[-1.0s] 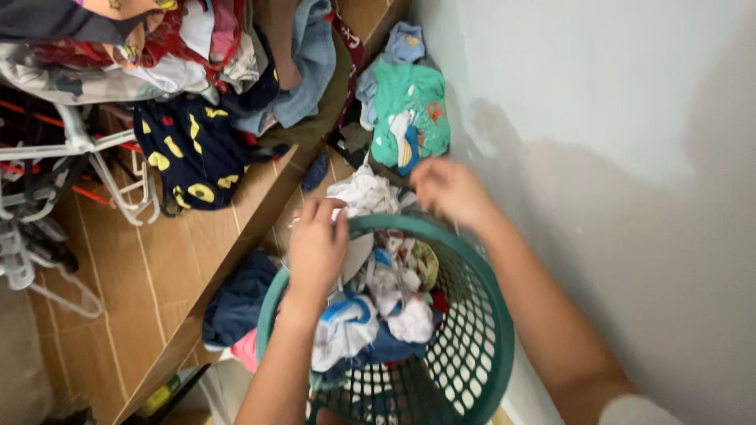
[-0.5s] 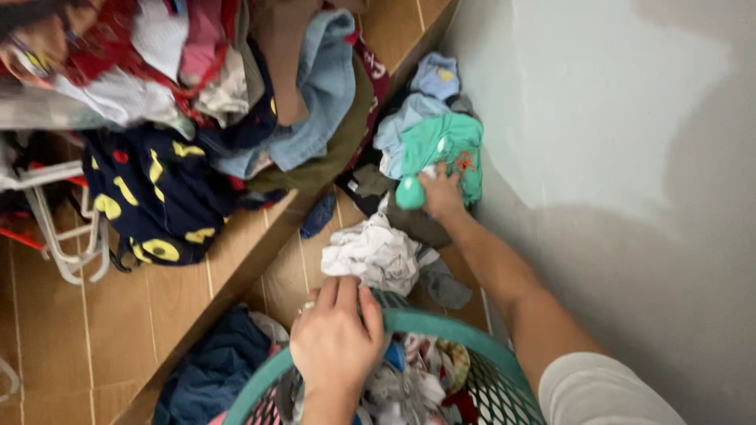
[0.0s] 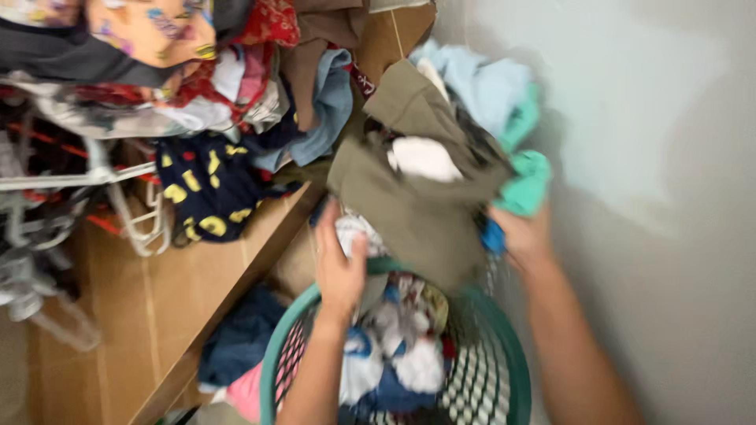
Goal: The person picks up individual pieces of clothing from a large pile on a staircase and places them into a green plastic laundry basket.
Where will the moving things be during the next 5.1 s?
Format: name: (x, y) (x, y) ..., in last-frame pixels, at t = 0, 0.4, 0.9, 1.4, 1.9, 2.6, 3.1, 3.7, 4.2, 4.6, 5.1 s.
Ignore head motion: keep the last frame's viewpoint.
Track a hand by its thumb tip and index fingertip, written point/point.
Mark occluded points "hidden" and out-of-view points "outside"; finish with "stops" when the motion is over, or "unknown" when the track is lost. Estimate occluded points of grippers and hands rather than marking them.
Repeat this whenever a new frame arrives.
bundle of green, light blue, olive and black clothes: (437, 165) (405, 386) (392, 350) (417, 348) (417, 348) (417, 348) (417, 348) (417, 348) (417, 348) (417, 348) hidden
bundle of gray and patterned clothes: hidden (398, 188) (398, 188) (398, 188) (401, 166) (445, 163) (362, 367) (348, 348) stops
bundle of white cloth, pink bra and gray garment: (359, 234) (359, 234) (359, 234) (359, 234) (359, 234) (359, 234) (359, 234) (359, 234) (403, 188) (401, 173) (440, 383)
left hand: (362, 232)/(331, 201) (354, 359)/(344, 328) (378, 351)/(388, 326) (371, 216)/(372, 204) (385, 211)/(382, 194) (400, 185)/(363, 149) (340, 327)/(342, 314) (331, 226)/(332, 223) (325, 201)/(325, 199) (324, 203)/(325, 201) (401, 402)/(406, 347)
right hand: (486, 205)/(506, 168) (457, 357)/(454, 331) (413, 330)/(433, 322) (433, 177)/(430, 178) (395, 159)/(394, 118) (479, 185)/(481, 147) (406, 369)/(402, 331) (402, 237)/(381, 198) (410, 205)/(423, 159) (417, 175)/(422, 160) (431, 356)/(424, 306)

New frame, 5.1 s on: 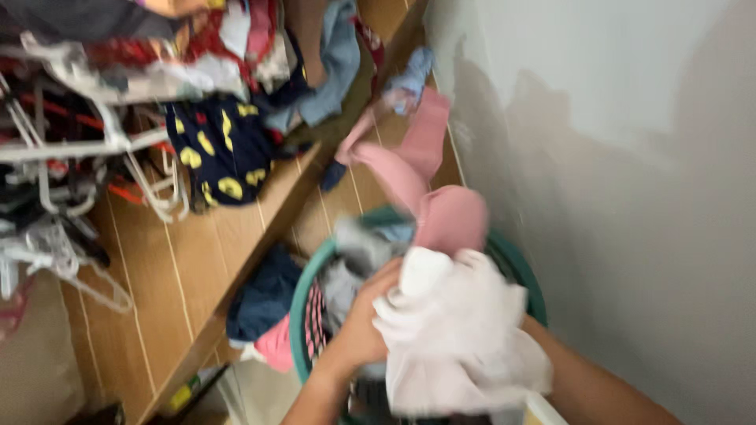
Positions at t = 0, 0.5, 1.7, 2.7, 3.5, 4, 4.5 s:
bundle of white cloth, pink bra and gray garment: (449, 313) (402, 302) (432, 282) stops
small light blue garment with yellow print: (410, 80) (410, 80) (410, 80) (395, 112) (426, 253) (404, 293) (404, 293)
small dark blue sock: (333, 175) (333, 175) hidden (352, 165) (400, 271) (367, 292) (367, 292)
left hand: (418, 320)/(420, 276) (419, 339)/(390, 298) (346, 190)/(347, 180) (348, 192)/(351, 185) (406, 307)/(406, 266) (390, 340)/(390, 306) outside
right hand: (440, 293)/(431, 253) (416, 281)/(398, 240) (438, 142)/(438, 135) (414, 109)/(412, 107) (410, 277)/(413, 257) (430, 336)/(431, 298) outside

